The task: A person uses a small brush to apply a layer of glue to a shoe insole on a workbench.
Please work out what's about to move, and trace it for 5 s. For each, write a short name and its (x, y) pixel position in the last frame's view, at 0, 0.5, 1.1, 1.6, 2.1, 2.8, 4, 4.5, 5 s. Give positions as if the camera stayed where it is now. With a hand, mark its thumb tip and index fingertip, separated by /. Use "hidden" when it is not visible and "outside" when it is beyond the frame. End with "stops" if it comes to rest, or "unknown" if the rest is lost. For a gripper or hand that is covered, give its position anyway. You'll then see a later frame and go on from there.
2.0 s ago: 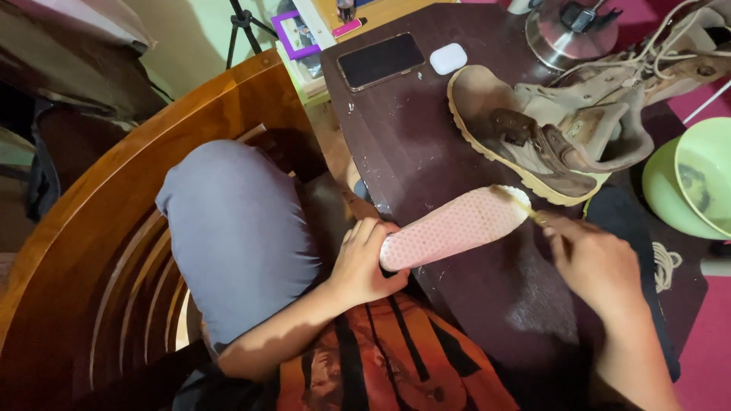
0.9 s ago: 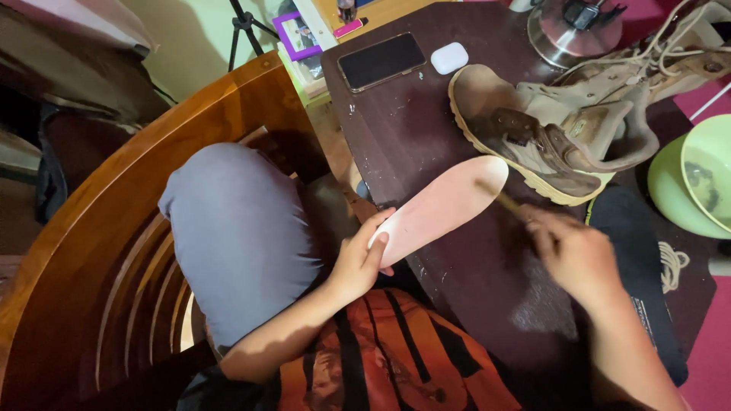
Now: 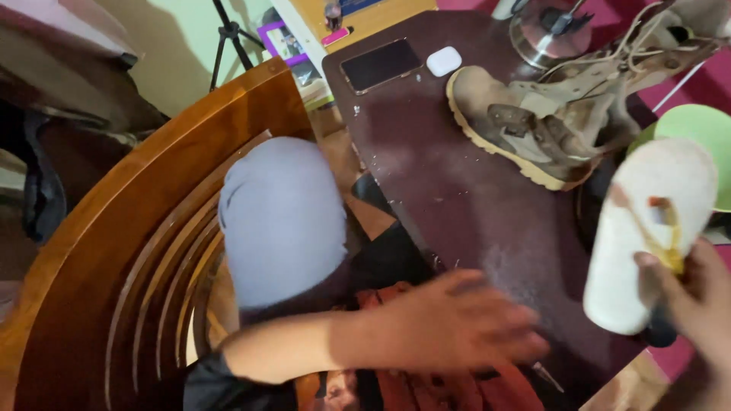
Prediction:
pink textured insole: (645, 236) (519, 232) (471, 217) (471, 231) stops
small yellow-handled brush: (649, 232) (536, 214) (487, 209) (500, 238) (496, 245) (544, 227) (544, 211) (502, 233) (533, 217)
left hand: (494, 348)/(537, 345) (517, 309)/(534, 293) (487, 271)/(490, 235) (460, 275)/(456, 220) (467, 283)/(452, 223) (453, 271)/(453, 224) stops
right hand: (645, 257)/(656, 237) (530, 249)/(526, 230) (475, 244)/(479, 229) (544, 257)/(514, 235) (528, 261)/(506, 249) (573, 248)/(558, 232) (575, 224)/(562, 210) (537, 241)/(515, 231) (565, 233)/(554, 234)

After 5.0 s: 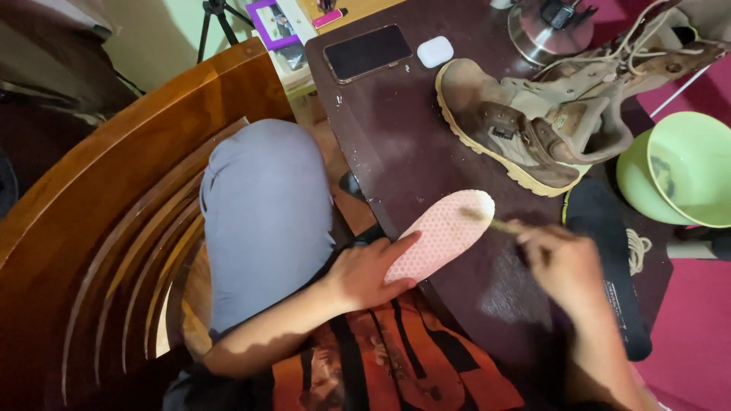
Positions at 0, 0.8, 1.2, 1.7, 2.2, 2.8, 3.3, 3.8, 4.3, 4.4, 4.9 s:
small yellow-handled brush: (500, 225) (496, 221) (483, 238) (472, 250) (482, 231) (472, 253) (471, 247) (480, 248) (500, 227) (497, 229) (478, 241)
right hand: (530, 242)/(520, 243) (525, 234)/(508, 222) (515, 252)/(497, 237) (505, 260)/(483, 247) (523, 250)/(513, 247) (504, 261)/(491, 254) (502, 256)/(489, 247) (510, 250)/(500, 241) (531, 242)/(522, 232) (526, 243)/(516, 233) (505, 248)/(494, 240)

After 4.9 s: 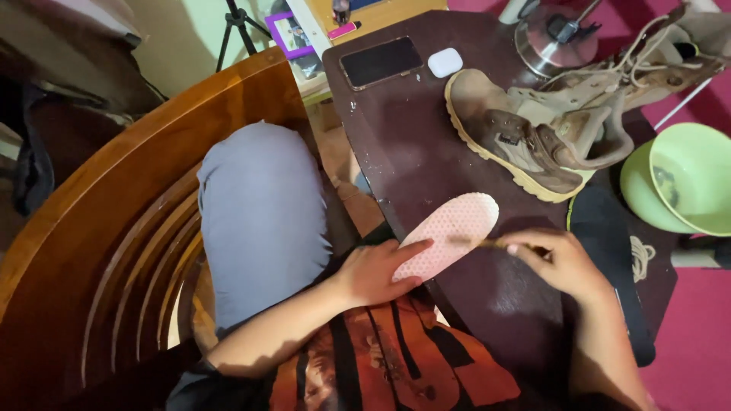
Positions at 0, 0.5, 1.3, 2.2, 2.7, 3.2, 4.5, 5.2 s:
pink textured insole: (437, 244) (441, 242) (442, 242) (445, 235) (446, 239) (444, 240) (463, 230) (463, 230)
small yellow-handled brush: (485, 243) (472, 261) (477, 249) (476, 237) (465, 250) (468, 241) (485, 224) (488, 234)
left hand: (418, 279)/(429, 240) (421, 278)/(432, 239) (425, 279)/(423, 226) (424, 282)/(422, 229) (424, 283)/(424, 229) (412, 278)/(419, 230) (331, 176)/(310, 102) (375, 87)/(352, 52)
right hand: (512, 249)/(501, 242) (501, 265)/(488, 260) (506, 256)/(494, 250) (502, 248)/(495, 244) (496, 265)/(480, 253) (501, 266)/(487, 256) (515, 249)/(499, 236) (522, 259)/(504, 245)

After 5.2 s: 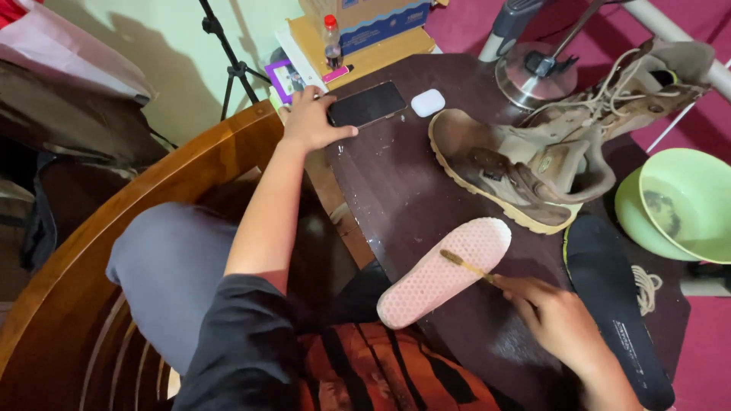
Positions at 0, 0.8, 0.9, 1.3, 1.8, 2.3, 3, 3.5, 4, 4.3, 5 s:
small yellow-handled brush: (476, 271) (464, 283) (468, 277) (480, 266) (490, 257) (468, 282) (484, 267) (493, 267) (459, 276) (458, 285) (470, 292)
left hand: (358, 131)/(337, 98) (361, 133)/(347, 90) (361, 134)/(348, 91) (358, 130)/(340, 100) (428, 254)/(426, 243) (432, 335)/(434, 298) (430, 332)/(434, 298) (428, 332)/(430, 300) (430, 328)/(426, 298) stops
right hand: (512, 296)/(494, 282) (506, 310)/(486, 297) (509, 307)/(494, 296) (515, 291)/(498, 279) (519, 284)/(508, 270) (502, 308)/(488, 300) (523, 292)/(515, 283) (536, 290)/(523, 277) (489, 284)/(479, 289) (490, 290)/(481, 296) (491, 291)/(493, 289)

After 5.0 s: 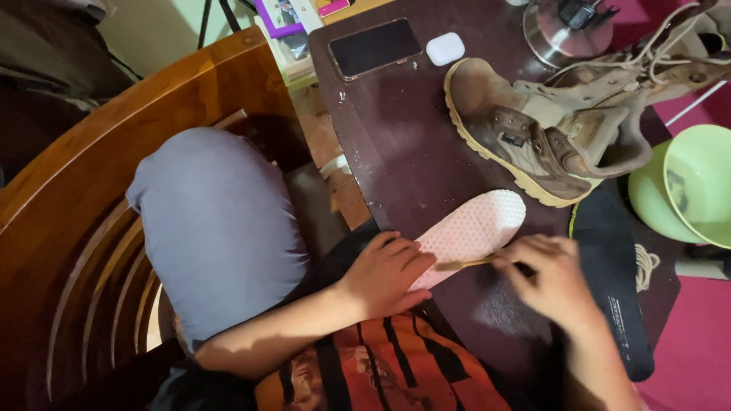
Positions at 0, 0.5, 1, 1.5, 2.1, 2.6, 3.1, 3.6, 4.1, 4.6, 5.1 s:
pink textured insole: (457, 242) (456, 242) (454, 244) (452, 244) (452, 243) (449, 241) (454, 242) (455, 242) (457, 240) (452, 243) (438, 247)
small yellow-handled brush: (474, 263) (476, 264) (463, 272) (482, 256) (497, 253) (467, 261) (456, 276) (475, 266) (515, 241) (513, 229) (483, 226)
left hand: (429, 296)/(430, 263) (431, 290)/(441, 252) (426, 293)/(441, 255) (426, 290)/(441, 252) (427, 291)/(440, 250) (427, 292)/(442, 250) (428, 293)/(442, 253) (429, 293)/(441, 255) (428, 292)/(439, 257) (428, 295)/(428, 269) (439, 316)/(441, 261)
right hand: (496, 263)/(499, 261) (499, 265)/(499, 266) (481, 271)/(485, 266) (502, 256)/(505, 257) (520, 257)/(520, 251) (485, 262)/(493, 260) (471, 273)/(480, 271) (495, 267)/(497, 268) (538, 241)/(543, 246) (532, 240)/(534, 243) (500, 246)/(499, 249)

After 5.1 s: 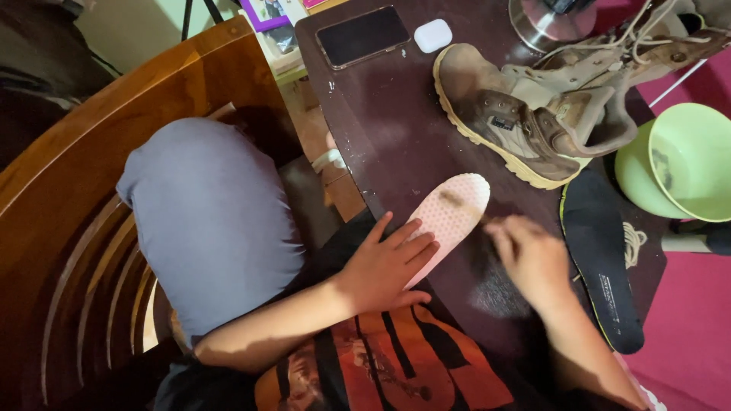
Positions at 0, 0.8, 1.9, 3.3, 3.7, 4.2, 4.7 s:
small yellow-handled brush: (475, 212) (473, 237) (485, 230) (506, 220) (505, 234) (497, 217) (467, 235)
left hand: (434, 302)/(435, 248) (416, 283)/(434, 249) (403, 275)/(434, 249) (403, 277)/(433, 249) (402, 278)/(432, 248) (403, 278)/(433, 247) (407, 270)/(435, 248)
right hand: (492, 231)/(491, 234) (489, 251)/(487, 250) (509, 246)/(491, 232) (525, 239)/(516, 225) (526, 249)/(516, 241) (514, 236)/(506, 222) (486, 245)/(477, 246)

